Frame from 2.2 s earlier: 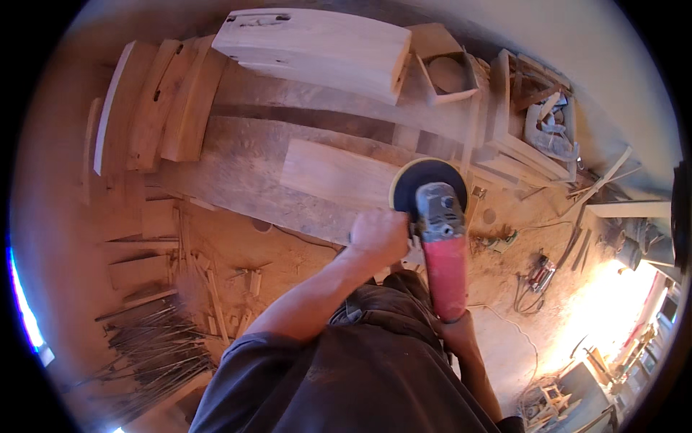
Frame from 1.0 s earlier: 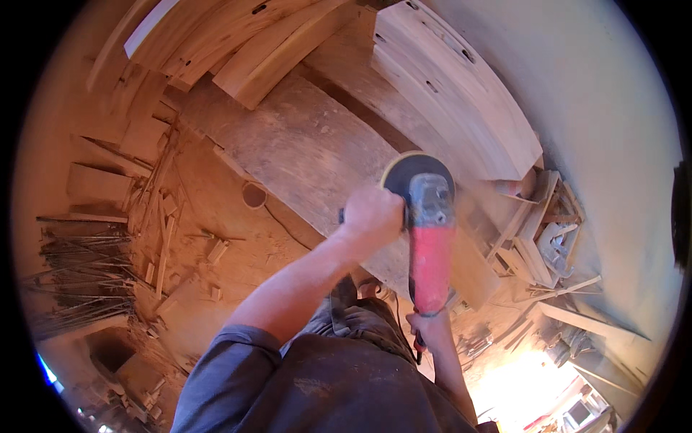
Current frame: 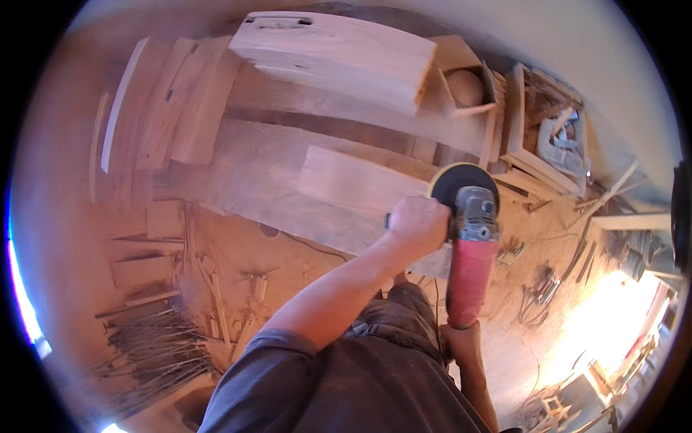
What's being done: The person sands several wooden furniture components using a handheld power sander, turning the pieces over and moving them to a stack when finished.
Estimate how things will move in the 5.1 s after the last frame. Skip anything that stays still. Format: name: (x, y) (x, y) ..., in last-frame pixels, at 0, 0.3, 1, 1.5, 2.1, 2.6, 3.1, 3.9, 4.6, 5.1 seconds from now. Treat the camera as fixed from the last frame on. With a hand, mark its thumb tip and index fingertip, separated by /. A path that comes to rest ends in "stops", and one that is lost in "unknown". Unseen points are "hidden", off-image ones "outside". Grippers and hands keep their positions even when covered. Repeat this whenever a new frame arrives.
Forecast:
red power sander: (472, 244) (502, 279) (496, 297) (411, 247) (396, 238) (425, 244) (493, 272) (292, 194) (294, 319) (300, 320)
wooden block with slots, crack and knots: (384, 189) (384, 189) (384, 189) (384, 189) (384, 189) (384, 189) (384, 189) (384, 189) (395, 182) (401, 151)
left hand: (435, 227)/(435, 224) (472, 259)/(473, 255) (466, 285)/(464, 280) (362, 248)/(357, 242) (343, 242)/(343, 240) (379, 244)/(375, 238) (466, 256)/(464, 256) (254, 215)/(254, 212) (284, 359)/(284, 362) (290, 362)/(290, 362)
right hand: (443, 326)/(448, 327) (460, 349)/(462, 350) (461, 363)/(462, 366) (415, 330)/(421, 328) (407, 327)/(413, 326) (419, 329)/(424, 330) (458, 347)/(463, 342) (341, 270)/(359, 266) (413, 204)/(403, 159) (417, 170)/(405, 123)

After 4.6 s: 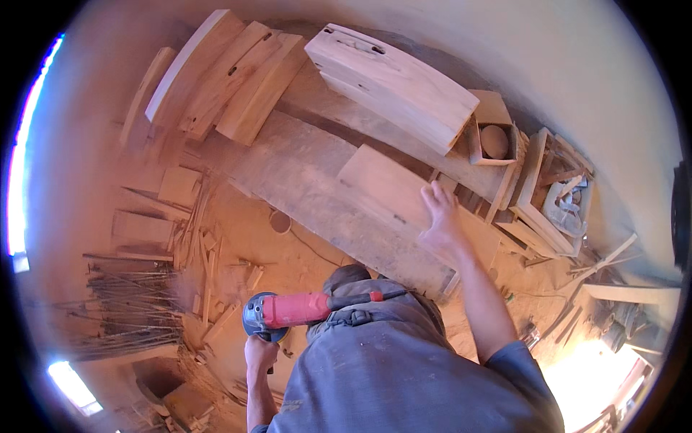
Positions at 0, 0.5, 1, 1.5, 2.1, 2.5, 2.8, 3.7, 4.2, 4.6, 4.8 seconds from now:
red power sander: (290, 310) (296, 311) (297, 299) (345, 251) (409, 226) (396, 224) (452, 275) (405, 230) (413, 238) (409, 232) (385, 216)
wooden block with slots, crack and knots: (416, 206) (431, 179) (419, 213) stops
left hand: (271, 344)/(270, 347) (277, 348)/(276, 348) (269, 332)/(266, 333) (310, 268)/(306, 264) (364, 226)/(364, 225) (353, 224)/(353, 221) (416, 264)/(414, 260) (360, 231)/(359, 229) (366, 234)/(365, 232) (358, 222)/(359, 221) (343, 211)/(343, 208)
right hand: (425, 230)/(426, 189) (436, 201)/(435, 159) (422, 233)/(415, 192) (377, 316)/(380, 299) (417, 307)/(423, 308) (402, 300)/(409, 298) (435, 345)/(438, 346) (414, 310)/(421, 311) (413, 318)/(420, 321) (401, 308)/(408, 308) (387, 295)/(393, 288)

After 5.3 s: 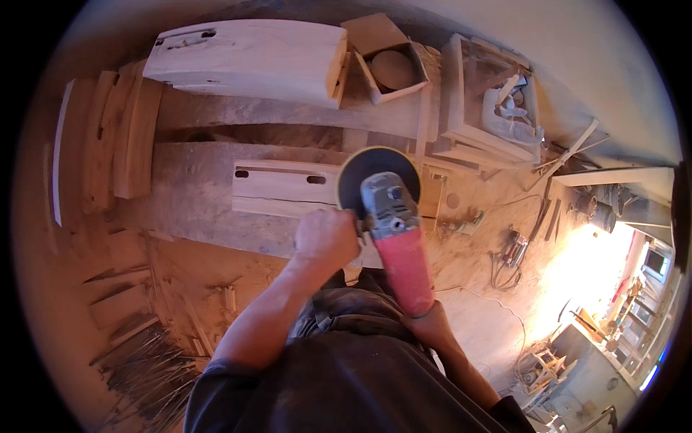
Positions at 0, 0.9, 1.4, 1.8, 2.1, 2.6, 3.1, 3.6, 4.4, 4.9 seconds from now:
red power sander: (396, 233) (434, 252) (397, 247) (286, 220) (311, 215) (466, 259) (333, 235) (357, 209) (310, 196) (262, 335)
left hand: (347, 234)/(344, 229) (396, 255)/(388, 251) (346, 255)/(345, 249) (246, 240)/(243, 234) (264, 228)/(263, 223) (432, 246)/(432, 244) (286, 242)/(282, 237) (307, 208)/(307, 206) (263, 200)/(258, 194) (253, 366)/(254, 373)
right hand: (405, 315)/(409, 309) (431, 326)/(434, 326) (406, 324)/(410, 323) (336, 298)/(343, 286) (346, 298)/(354, 287) (442, 329)/(445, 324) (363, 313)/(366, 302) (371, 302)/(376, 301) (354, 283)/(362, 284) (305, 324)/(297, 297)

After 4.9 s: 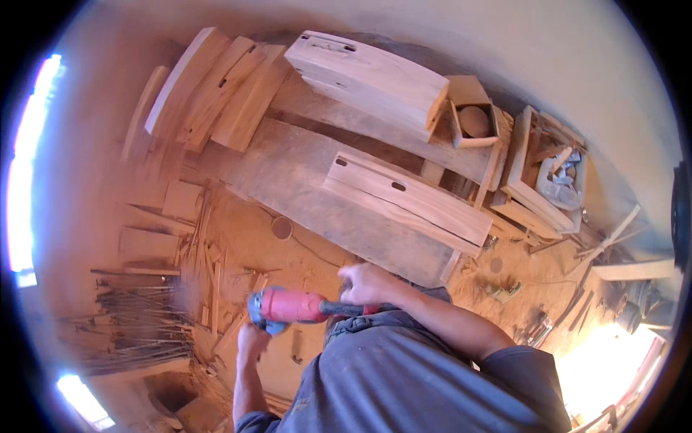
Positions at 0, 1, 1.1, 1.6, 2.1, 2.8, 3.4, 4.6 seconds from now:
red power sander: (292, 306) (315, 324) (312, 317) (337, 232) (448, 234) (407, 224) (480, 255) (264, 300)
wooden block with slots, crack and knots: (409, 201) (425, 198) (420, 201) (407, 205) (407, 205) (407, 205) (407, 205) (423, 201)
left hand: (268, 329)/(265, 336) (296, 357)/(298, 359) (290, 348)/(290, 350) (298, 249)/(299, 244) (404, 241)/(402, 235) (369, 222)/(363, 219) (448, 239)/(447, 239) (247, 324)/(245, 328)
right hand: (345, 298)/(346, 277) (420, 197)/(425, 179) (409, 208)/(413, 183) (380, 296)/(383, 278) (460, 314)/(467, 315) (423, 296)/(427, 290) (455, 332)/(460, 334) (409, 221)/(401, 173)

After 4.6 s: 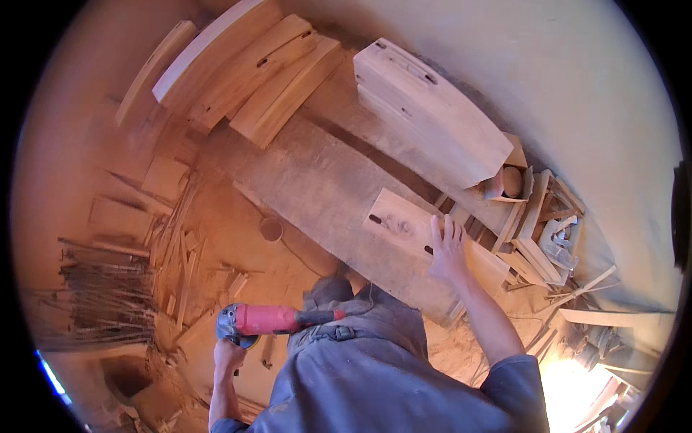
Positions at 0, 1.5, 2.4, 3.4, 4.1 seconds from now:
wooden block with slots, crack and knots: (432, 236) (389, 182) (372, 140) (303, 130) hidden
smooth wooden block with end holes: (214, 54) (214, 54) (214, 54) (209, 55) (236, 128)
left hand: (244, 344)/(239, 348) (246, 346)/(247, 346) (251, 356)/(250, 360) (254, 334)/(255, 339) (258, 345)/(259, 345)
right hand: (433, 262)/(440, 217) (380, 193)/(378, 150) (361, 142)/(344, 114) (246, 47)/(207, 35) (271, 147)/(250, 96)

